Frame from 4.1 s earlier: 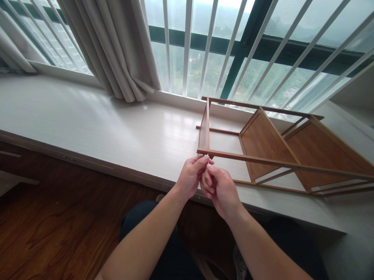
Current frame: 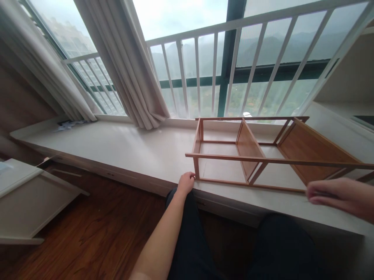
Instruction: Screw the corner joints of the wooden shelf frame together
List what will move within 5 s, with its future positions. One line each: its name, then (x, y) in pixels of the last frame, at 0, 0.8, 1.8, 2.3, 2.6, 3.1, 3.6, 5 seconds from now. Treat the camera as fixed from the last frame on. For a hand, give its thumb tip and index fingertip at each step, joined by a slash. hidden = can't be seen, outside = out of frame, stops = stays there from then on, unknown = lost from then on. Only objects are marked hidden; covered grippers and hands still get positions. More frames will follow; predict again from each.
small metal hex key: (320, 194) (198, 204) (198, 201) (198, 201) (198, 201) (198, 201) (197, 201) hidden
left hand: (191, 178)/(196, 176) (196, 190)/(196, 193) (199, 191)/(196, 197) (198, 192)/(197, 197) (198, 192)/(197, 197) (199, 191)/(197, 197) (199, 192)/(198, 197) (204, 207)/(200, 209)
right hand: (290, 204)/(300, 209) (199, 205)/(201, 208) (198, 196)/(199, 202) unknown

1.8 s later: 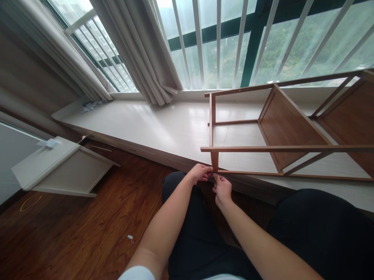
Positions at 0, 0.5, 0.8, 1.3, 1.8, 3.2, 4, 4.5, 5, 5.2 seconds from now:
left hand: (215, 167)/(212, 173) (214, 168)/(213, 172) (214, 168)/(213, 172) (215, 167)/(213, 173) (215, 168)/(214, 172) (221, 182)/(216, 184) (215, 176)/(215, 179) stops

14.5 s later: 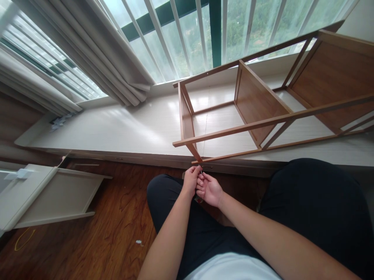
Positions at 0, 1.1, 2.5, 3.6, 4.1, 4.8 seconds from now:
left hand: (201, 165)/(201, 170) (201, 166)/(203, 169) (141, 185)/(141, 189) (202, 169)/(201, 171) stops

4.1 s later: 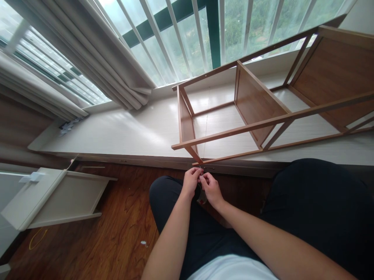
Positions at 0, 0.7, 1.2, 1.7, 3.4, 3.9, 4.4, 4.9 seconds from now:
left hand: (203, 169)/(203, 171) (202, 168)/(202, 171) (202, 168)/(201, 174) (136, 174)/(133, 171) (112, 183)/(95, 184) (199, 170)/(201, 172) (202, 169)/(202, 171) (201, 168)/(202, 170)

